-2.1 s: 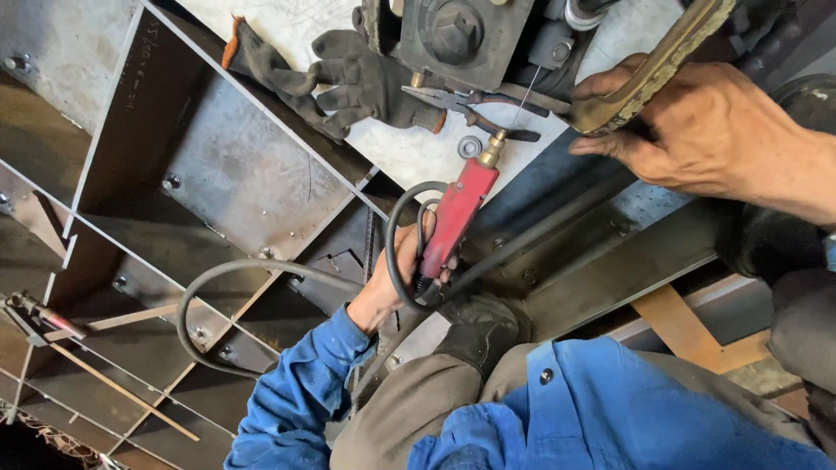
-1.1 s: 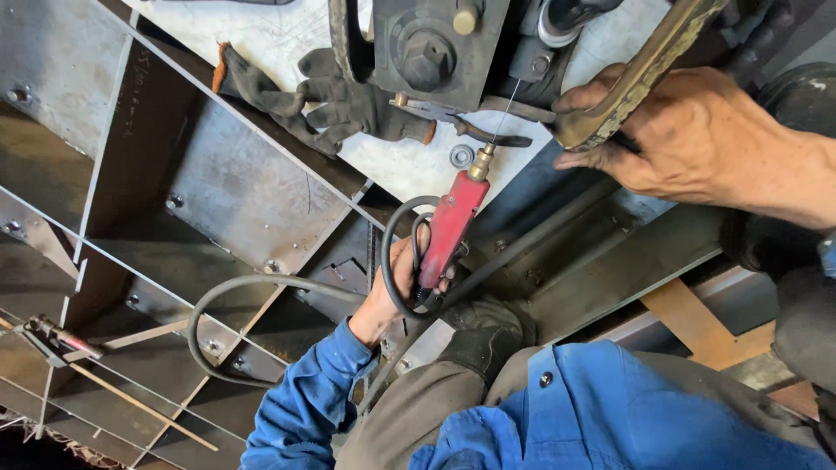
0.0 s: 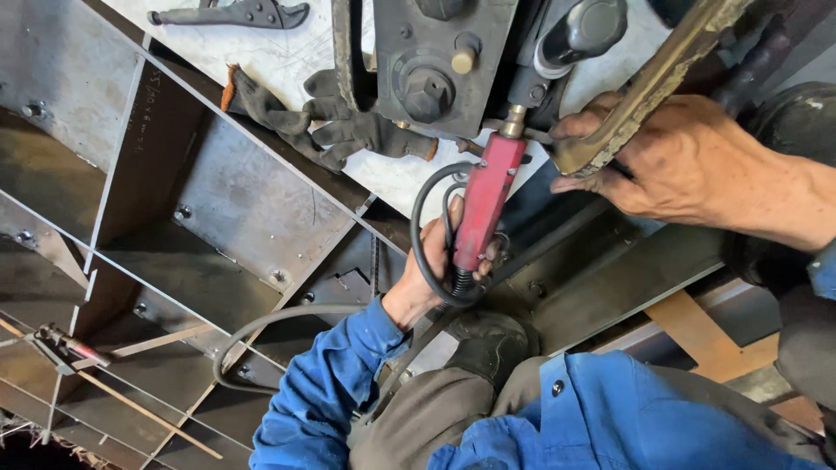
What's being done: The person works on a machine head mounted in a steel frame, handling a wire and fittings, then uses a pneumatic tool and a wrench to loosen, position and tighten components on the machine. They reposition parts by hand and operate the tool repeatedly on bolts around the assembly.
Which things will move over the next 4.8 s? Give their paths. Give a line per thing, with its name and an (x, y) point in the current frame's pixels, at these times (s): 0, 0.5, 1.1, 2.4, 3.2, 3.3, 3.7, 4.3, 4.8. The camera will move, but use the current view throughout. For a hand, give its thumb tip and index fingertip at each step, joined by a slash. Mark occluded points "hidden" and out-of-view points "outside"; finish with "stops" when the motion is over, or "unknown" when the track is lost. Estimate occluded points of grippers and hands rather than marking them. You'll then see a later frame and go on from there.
red torch cable connector: (487, 197) (493, 194) (504, 161) (499, 159) (486, 175) (487, 171) (494, 177) stops
short gray gas hose with brass fitting: (417, 238) (424, 238) (455, 219) (446, 218) (502, 232) (502, 226) (509, 224) stops
left hand: (450, 199)/(490, 228) (456, 200)/(501, 227) (478, 202)/(482, 207) (475, 187)/(479, 186) (499, 221)/(460, 192) (498, 218)/(460, 187) (455, 221)/(453, 200) (402, 212)/(397, 197) (358, 203)/(356, 191)
right hand: (567, 188)/(565, 132) (568, 188)/(562, 132) (578, 183)/(577, 126) (560, 189)/(559, 138) (609, 137)/(559, 101) (632, 208)/(641, 190) (561, 131)/(514, 87) (542, 139)/(481, 99) (734, 113)/(755, 57)

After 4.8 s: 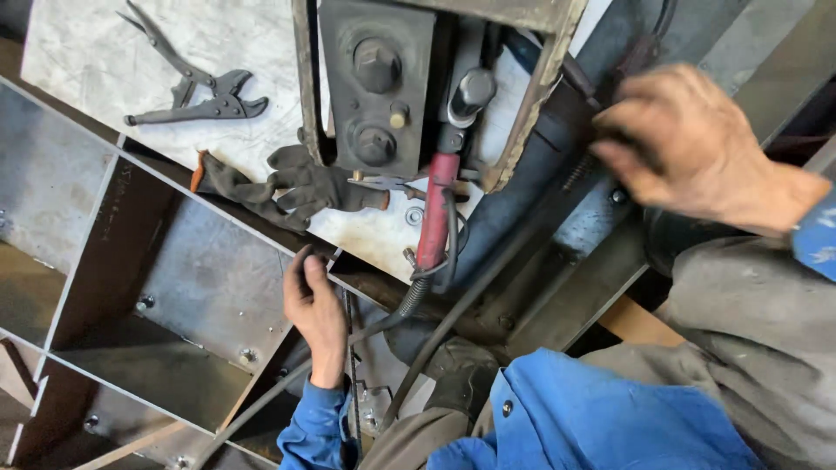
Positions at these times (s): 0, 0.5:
dark welding torch with spring and cable: (624, 85) (618, 103)
right hand: (604, 154)/(606, 114) (626, 109)/(650, 92)

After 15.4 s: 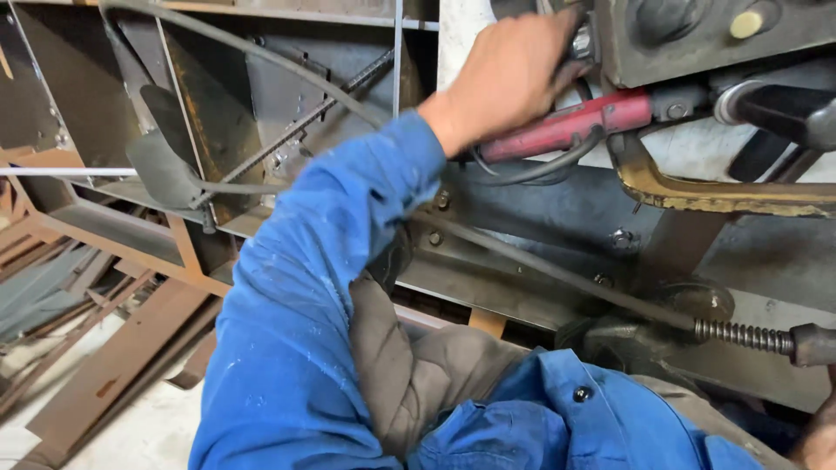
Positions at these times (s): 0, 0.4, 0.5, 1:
left hand: (579, 68)/(580, 15) (567, 67)/(559, 49) (546, 79)/(542, 55) (512, 13)/outside

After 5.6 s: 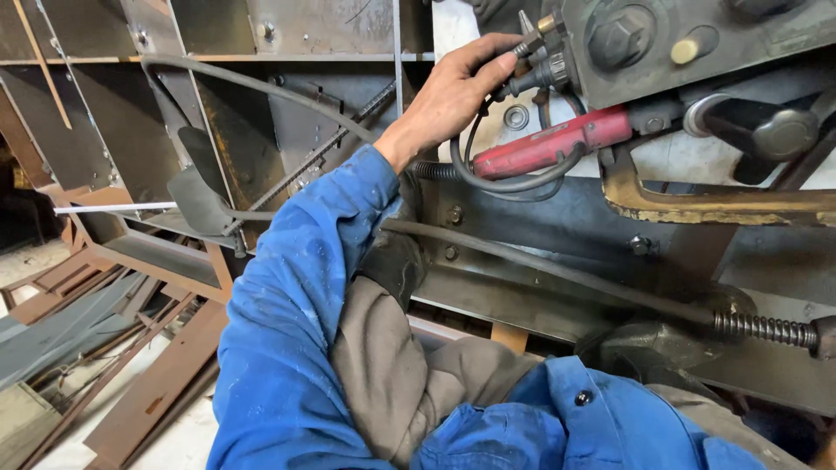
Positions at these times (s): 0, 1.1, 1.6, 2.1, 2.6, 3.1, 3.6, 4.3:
short gray gas hose with brass fitting: (486, 184) (486, 180) (477, 178) (449, 182) (426, 186) (444, 190) (436, 191) (438, 193)
left hand: (513, 60)/(526, 43) (533, 42)/(528, 6) (538, 39)/outside (497, 42)/(491, 22) (470, 67)/(469, 60) (495, 74)/(498, 44) (496, 57)/(490, 58) (497, 68)/(484, 57)

